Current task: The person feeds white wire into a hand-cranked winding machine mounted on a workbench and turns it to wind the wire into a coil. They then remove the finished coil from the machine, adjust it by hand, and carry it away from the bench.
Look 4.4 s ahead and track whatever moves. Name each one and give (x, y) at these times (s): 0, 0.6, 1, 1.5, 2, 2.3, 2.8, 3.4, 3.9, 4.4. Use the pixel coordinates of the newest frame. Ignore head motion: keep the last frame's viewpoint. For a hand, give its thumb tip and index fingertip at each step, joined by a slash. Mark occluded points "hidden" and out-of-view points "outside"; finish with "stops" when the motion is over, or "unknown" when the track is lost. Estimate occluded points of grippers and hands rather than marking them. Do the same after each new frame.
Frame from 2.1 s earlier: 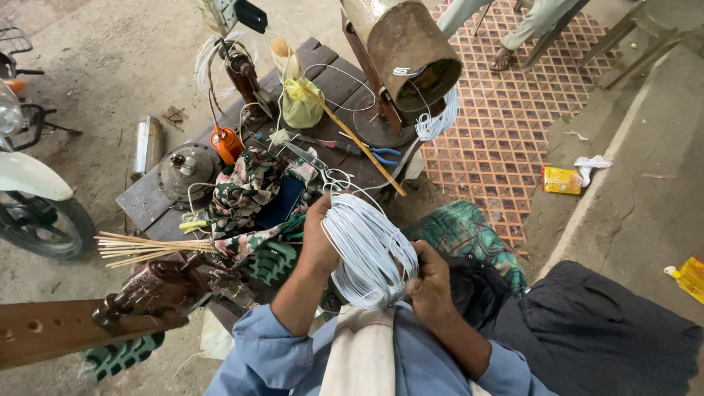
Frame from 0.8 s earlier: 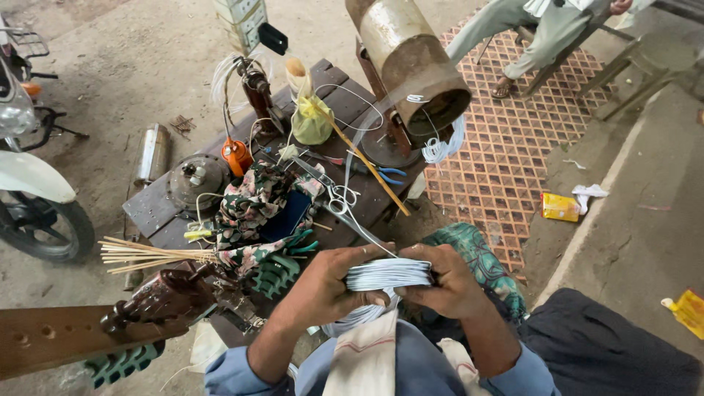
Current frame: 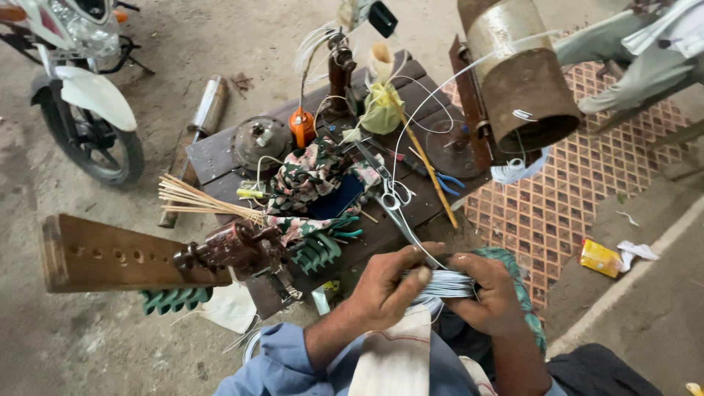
coil of white wire: (442, 288) (395, 272) (370, 261) (371, 242) (360, 165) stops
green stepped winding former: (316, 251) (316, 251) (316, 251) (316, 251) (316, 251) (316, 251) (317, 246) (331, 271) (305, 323) (126, 342)
left hand: (427, 270)/(440, 246) (400, 282)/(383, 233) (347, 239)/(324, 209) (327, 210)/(313, 200) (312, 189)/(306, 185) (355, 245)/(345, 237) (338, 239)/(308, 243) (332, 272)/(331, 266) (295, 339)/(297, 327) (121, 368)/(102, 361)
right hand: (444, 293)/(445, 269) (408, 277)/(408, 235) (401, 270)/(396, 226) (408, 244)/(407, 236) (393, 157)/(390, 150) (374, 157)/(377, 156) (387, 175)/(396, 166) (361, 250)/(363, 244) (319, 247)/(318, 241) (321, 253)/(321, 238)

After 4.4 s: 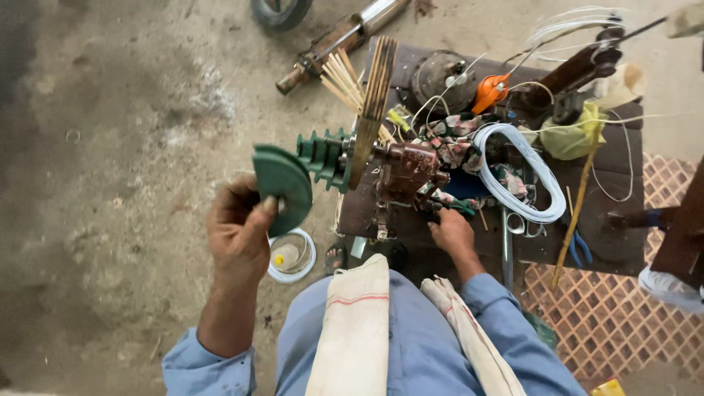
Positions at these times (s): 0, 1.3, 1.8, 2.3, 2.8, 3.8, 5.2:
green stepped winding former: (283, 187) (292, 69) (312, 79) (306, 84) (305, 84) (333, 87) (307, 78)
wooden winding arm with holes: (372, 110) (356, 97) (362, 96) (368, 94) (371, 99) (410, 79) (363, 90)
left hand: (268, 206)/(259, 188) (318, 105)/(299, 100) (329, 115)/(294, 83) (345, 127)/(325, 98) (315, 136)/(313, 104) (376, 143)/(372, 130) (366, 136)/(344, 114)
right hand: (426, 222)/(434, 209) (344, 166)/(374, 91) (348, 170)/(369, 94) (354, 171)/(375, 92) (356, 171)/(376, 91) (381, 162)/(382, 125) (434, 212)/(434, 211)

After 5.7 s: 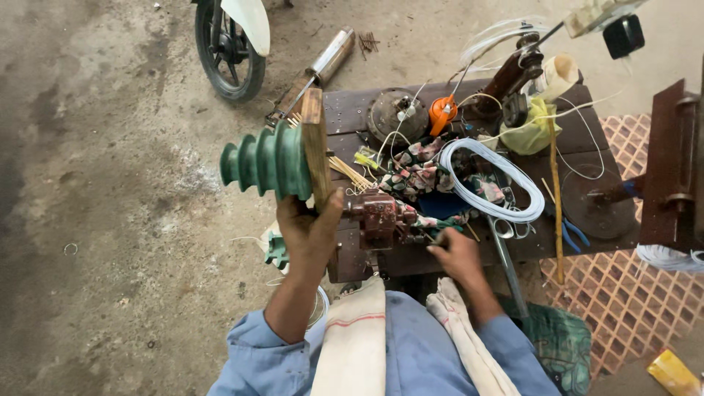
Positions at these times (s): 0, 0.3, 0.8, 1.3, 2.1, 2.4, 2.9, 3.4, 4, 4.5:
small metal nut: hidden hidden hidden hidden hidden hidden (424, 180) (339, 146) stops
left hand: (336, 195)/(316, 179) (339, 194)/(324, 178) (342, 195)/(321, 167) (335, 201)/(314, 188) (328, 199)/(301, 184) (330, 196)/(307, 179) (337, 193)/(317, 176) (340, 193)/(320, 170) stops
right hand: (425, 244)/(435, 238) (402, 195)/(401, 184) (340, 154)/(336, 140) (441, 208)/(441, 208) (419, 237)/(418, 233) (419, 232)/(420, 226) (430, 195)/(432, 184) (348, 159)/(346, 139) (338, 155)/(343, 140) (345, 155)/(341, 131)

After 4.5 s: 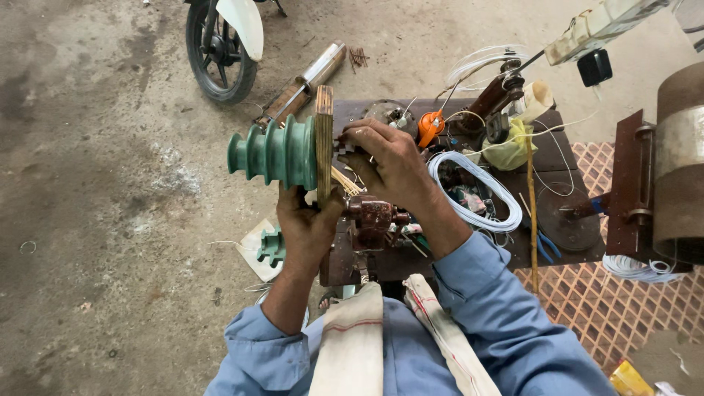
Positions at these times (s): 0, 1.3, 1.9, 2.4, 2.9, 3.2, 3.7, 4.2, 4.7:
green stepped winding former: (273, 153) (274, 152) (274, 153) (274, 153) (275, 153) (274, 154) (259, 157) (247, 186) (227, 173)
wooden winding arm with holes: (324, 146) (325, 146) (325, 147) (326, 147) (326, 147) (326, 147) (305, 159) (291, 174) (278, 173)
left hand: (336, 195)/(317, 171) (338, 193)/(316, 170) (337, 195)/(318, 169) (339, 196)/(318, 170) (339, 193)/(319, 172) (337, 198)/(321, 170) (327, 204)/(302, 181) (316, 205)/(272, 177) (309, 199)/(265, 177)
right hand: (347, 158)/(346, 134) (348, 153)/(343, 139) (344, 161)/(342, 145) (344, 142)/(347, 146) (359, 154)/(350, 136) (347, 167)/(342, 142) (354, 178)/(357, 177) (447, 261)/(455, 265) (425, 250)/(428, 240)

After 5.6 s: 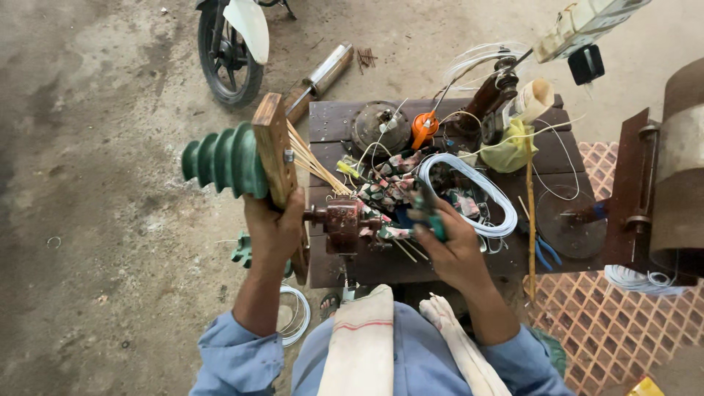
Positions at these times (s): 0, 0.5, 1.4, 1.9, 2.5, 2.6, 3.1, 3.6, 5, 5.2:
green stepped winding former: (224, 161) (233, 156) (241, 168) (248, 160) (257, 168) (256, 168) (259, 177) (263, 179) (278, 180) (279, 180)
wooden winding arm with holes: (278, 160) (285, 154) (293, 155) (298, 147) (311, 154) (310, 154) (314, 162) (320, 163) (333, 161) (332, 160)
green-handled pliers: (428, 212) (355, 155) (330, 225) (326, 218) (329, 228) (322, 228) (317, 240) (334, 232) (358, 244) (356, 233)
left hand: (296, 190)/(271, 168) (300, 191)/(286, 180) (292, 202)/(299, 200) (296, 192)/(291, 179) (306, 204)/(298, 192) (306, 204)/(297, 194) (310, 212)/(304, 206) (312, 216)/(300, 199) (317, 217)/(309, 196) (315, 217)/(311, 195)
right hand: (418, 230)/(412, 215) (361, 180)/(373, 155) (334, 269)/(323, 236) (322, 263)/(310, 228) (318, 269)/(313, 237) (310, 268)/(304, 232) (303, 268)/(302, 234) (339, 276)/(337, 271) (342, 289)/(347, 271) (346, 274)/(340, 259)

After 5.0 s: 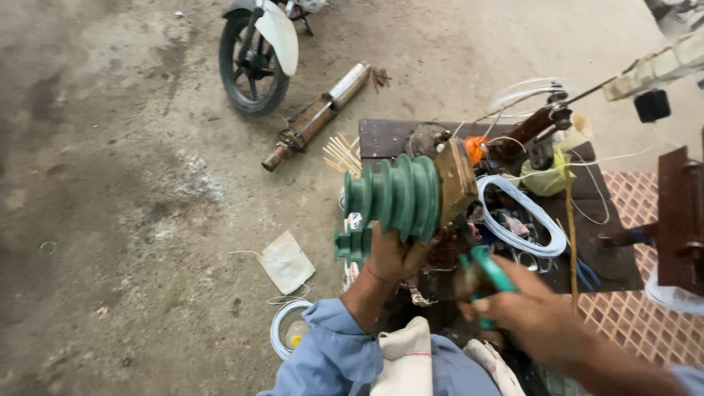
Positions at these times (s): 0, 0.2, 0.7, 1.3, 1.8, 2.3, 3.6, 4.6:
green stepped winding former: (394, 196) (395, 196) (394, 196) (393, 197) (393, 198) (394, 197) (378, 183) (347, 175)
wooden winding arm with holes: (456, 181) (457, 180) (456, 183) (454, 181) (456, 183) (454, 183) (429, 171) (390, 170)
green-handled pliers: (480, 262) (473, 251) (467, 249) (452, 253) (475, 256) (468, 314) (487, 269) (509, 300)
left hand: (434, 234)/(427, 213) (434, 234)/(430, 212) (432, 232)/(430, 213) (435, 233)/(426, 205) (435, 237)/(425, 209) (439, 234)/(429, 209) (431, 216)/(418, 201) (396, 197)/(381, 172)
right hand: (477, 306)/(469, 288) (474, 290)/(454, 276) (473, 288)/(460, 273) (444, 280)/(439, 260) (478, 297)/(465, 283) (467, 373)/(436, 337) (481, 290)/(468, 288) (506, 314)/(493, 307)

